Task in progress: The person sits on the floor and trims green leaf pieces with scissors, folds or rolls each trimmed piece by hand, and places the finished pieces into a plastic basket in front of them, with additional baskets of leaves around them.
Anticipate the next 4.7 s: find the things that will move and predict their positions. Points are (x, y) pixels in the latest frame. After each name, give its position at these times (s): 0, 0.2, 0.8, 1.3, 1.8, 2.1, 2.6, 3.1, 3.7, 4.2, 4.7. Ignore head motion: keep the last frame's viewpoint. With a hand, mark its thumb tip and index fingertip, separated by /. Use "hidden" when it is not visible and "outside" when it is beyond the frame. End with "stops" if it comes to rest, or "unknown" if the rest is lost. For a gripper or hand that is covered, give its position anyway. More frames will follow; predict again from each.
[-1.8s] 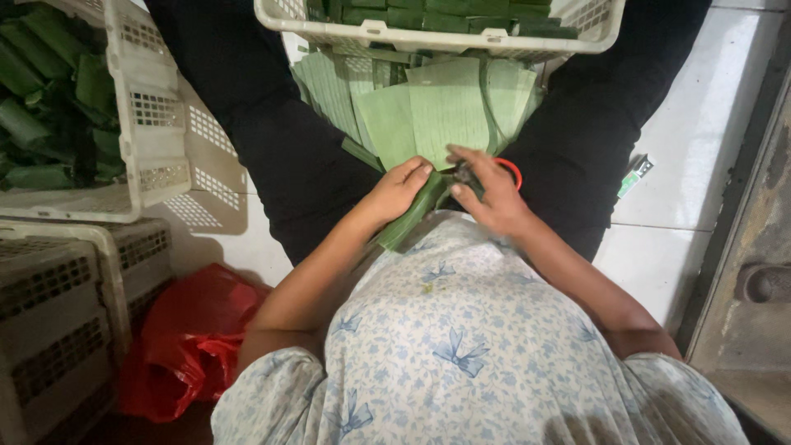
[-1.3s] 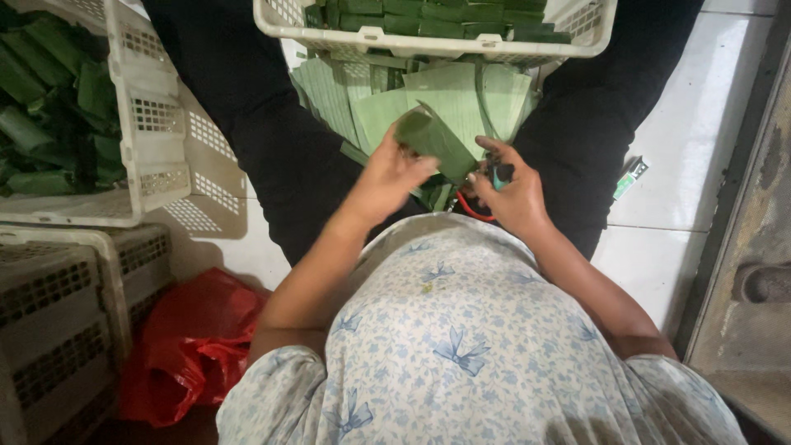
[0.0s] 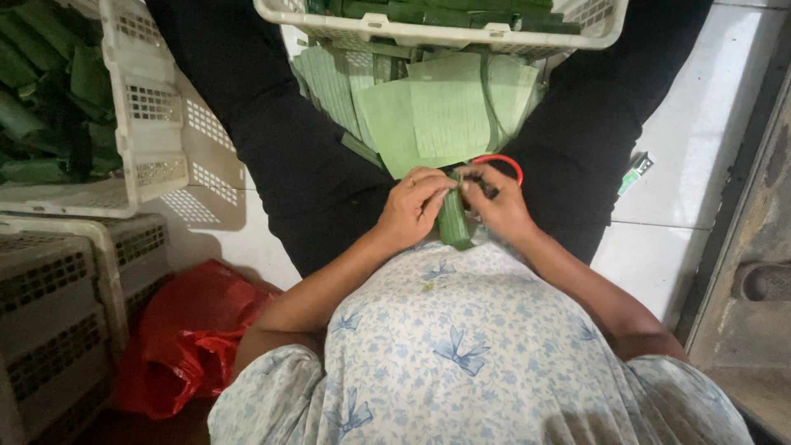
small teal stapler: (484, 188) (479, 195) (490, 195) (488, 188) (485, 183) (464, 192) (454, 202) (452, 198) (481, 170) (484, 154) (439, 150)
rolled banana leaf packet: (454, 218) (456, 218) (456, 215) (456, 215) (438, 197) (427, 202) (422, 217) (420, 214) (317, 155) hidden hidden
left hand: (446, 191)/(452, 183) (445, 191)/(450, 183) (447, 181)/(450, 183) (453, 187)/(442, 188) (436, 158)/(444, 164) (430, 168)/(434, 172) (439, 184)/(434, 183) (440, 181)/(435, 185) (298, 139)/(316, 133) (197, 96)/(206, 92) (352, 94)/(320, 63)
right hand: (463, 189)/(460, 175) (455, 198)/(459, 179) (468, 190)/(466, 180) (462, 185)/(463, 173) (465, 172)/(466, 166) (451, 202)/(452, 166) (438, 218)/(447, 182) (439, 211)/(449, 184) (473, 175)/(473, 164) (474, 155)/(472, 140) (432, 145)/(436, 137)

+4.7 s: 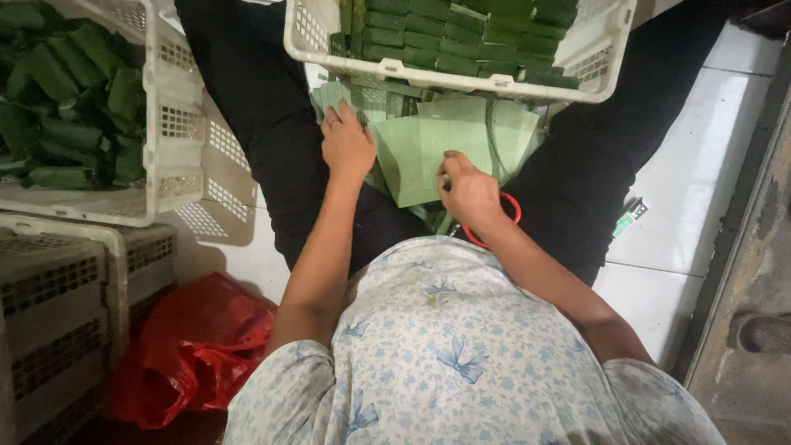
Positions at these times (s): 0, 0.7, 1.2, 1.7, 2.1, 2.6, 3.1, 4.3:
small teal stapler: (446, 183) (469, 172) (474, 186) (507, 154) hidden hidden hidden (494, 205)
narrow banana leaf strip: (365, 130) (372, 136) (443, 158) (424, 175) (425, 179) (427, 182) (437, 175) (452, 177)
small dark green leaf roll: hidden hidden hidden hidden hidden (553, 45) (451, 175) (450, 202)
left hand: (368, 125)/(341, 95) (379, 133)/(375, 138) (426, 154)/(412, 131) (422, 152)/(412, 165) (422, 154)/(416, 164) (424, 159)/(425, 164) (432, 147)/(432, 153) (448, 189)/(456, 183)
right hand: (440, 177)/(445, 170) (450, 163)/(447, 153) (449, 174)/(450, 166) (489, 148)/(486, 139) (554, 28)/(551, 26) (550, 33)/(551, 24) (453, 187)/(451, 158) (468, 196)/(476, 173)

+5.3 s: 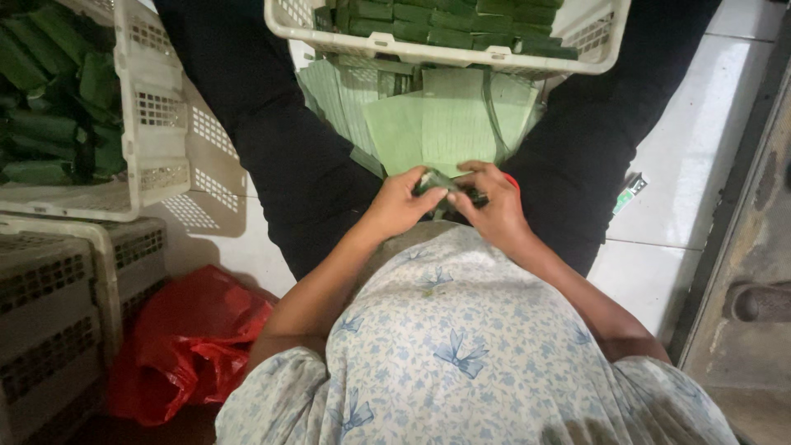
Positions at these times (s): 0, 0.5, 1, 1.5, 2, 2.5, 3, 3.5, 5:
small teal stapler: (475, 195) (488, 186) (500, 185) (475, 168) (461, 183) (469, 180) (457, 184) (473, 177) (488, 179)
broad banana leaf wrapper: (397, 133) (397, 133) (402, 144) (401, 158) (416, 178) (429, 170) (420, 155) (439, 166) (442, 193)
narrow banana leaf strip: (435, 185) (455, 184) (468, 170) (433, 147) (421, 169) hidden hidden hidden hidden
small dark green leaf roll: (435, 187) (455, 184) (468, 170) (433, 147) (421, 169) hidden hidden hidden hidden
left hand: (443, 193)/(442, 182) (406, 137)/(381, 119) (387, 132)/(372, 129) (374, 142)/(404, 138) (395, 151)/(430, 151) (442, 179)/(441, 163) (436, 165)/(431, 143) (431, 171)/(428, 150) (449, 188)/(442, 151)
right hand: (453, 197)/(460, 180) (463, 190)/(465, 173) (476, 174)/(478, 160) (447, 156)/(456, 142) (436, 177)/(439, 164) (448, 176)/(448, 167) (434, 190)/(440, 151) (454, 175)/(458, 154) (469, 159)/(464, 160)

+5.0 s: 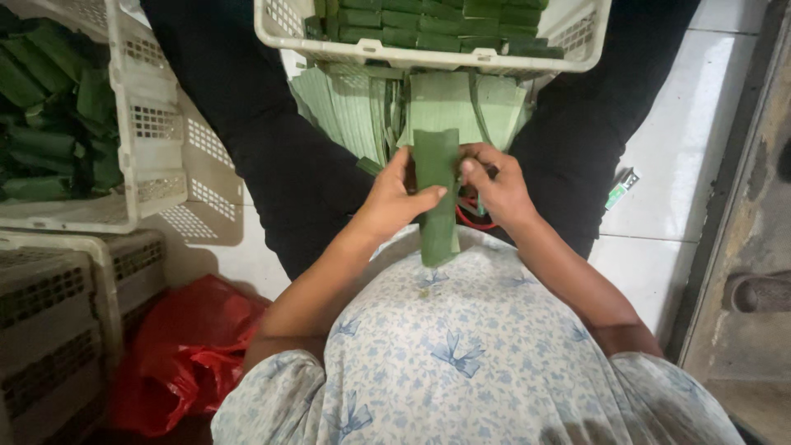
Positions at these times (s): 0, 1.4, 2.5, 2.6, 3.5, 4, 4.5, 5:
small teal stapler: (482, 180) (473, 192) (457, 191) (456, 200) (459, 187) (483, 191) (488, 196) (483, 190)
broad banana leaf wrapper: (436, 195) (437, 221) (411, 218) (408, 222) (409, 220) (433, 149) (446, 203) (443, 214)
left hand: (443, 190)/(435, 155) (426, 174)/(432, 175) (422, 173)/(427, 181) (425, 178)/(426, 182) (426, 181)/(429, 186) (438, 170)/(424, 126) (444, 185)/(442, 171) (437, 180)/(443, 169)
right hand: (463, 162)/(458, 162) (446, 185)/(447, 176) (449, 202)/(451, 169) (443, 218)/(452, 171) (451, 202)/(447, 166) (460, 194)/(467, 162) (468, 187)/(468, 170) (458, 182)/(458, 174)

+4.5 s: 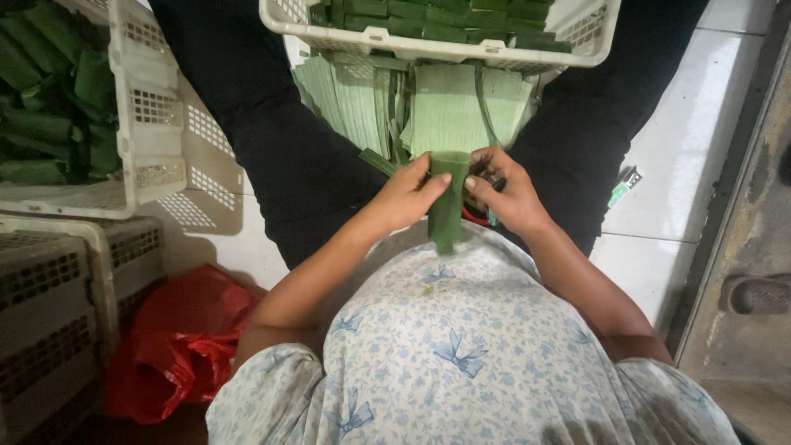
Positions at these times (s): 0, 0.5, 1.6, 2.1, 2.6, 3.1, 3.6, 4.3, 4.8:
small teal stapler: (491, 192) (486, 186) (480, 206) (480, 197) (463, 220) (452, 211) (445, 212) (425, 146) (383, 114)
broad banana leaf wrapper: (447, 198) (444, 209) (444, 221) (444, 223) (430, 214) (423, 221) (427, 223) (131, 147) (93, 142)
left hand: (446, 180)/(445, 166) (440, 174)/(446, 163) (436, 188)/(436, 190) (447, 194)/(442, 188) (430, 176)/(435, 186) (434, 189)/(432, 192) (438, 196)/(428, 202) (119, 165)/(135, 128) (281, 158)/(291, 145)
right hand: (470, 182)/(471, 166) (460, 177)/(460, 169) (455, 205)/(454, 194) (455, 193)/(456, 186) (451, 199)/(441, 177) (436, 226)/(444, 185) (437, 222)/(449, 200) (406, 145)/(414, 140) (361, 116)/(378, 105)

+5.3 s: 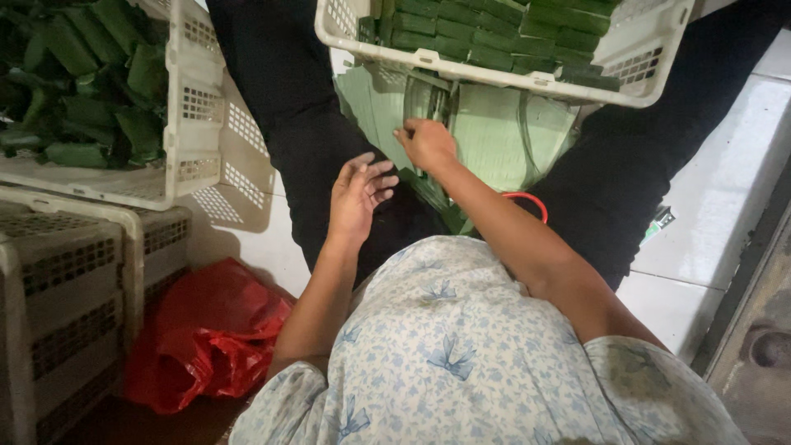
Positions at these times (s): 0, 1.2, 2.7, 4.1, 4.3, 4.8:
small teal stapler: (409, 132) (499, 152) hidden hidden (516, 234) hidden
pale green leaf strip: (388, 117) (411, 160) (413, 203) (448, 169) (462, 193) (467, 199)
small dark green leaf roll: hidden hidden (580, 124) (448, 155) (463, 183) (469, 190)
left hand: (363, 167)/(371, 158) (404, 157)/(406, 135) (395, 190)/(397, 182) (437, 153)/(440, 138) (448, 169)/(450, 158) (464, 180)/(469, 167)
right hand: (392, 131)/(403, 134) (481, 149)/(496, 146) (580, 127)/(584, 119) (483, 254)/(480, 247) (497, 215)/(497, 213) (485, 149)/(495, 139)

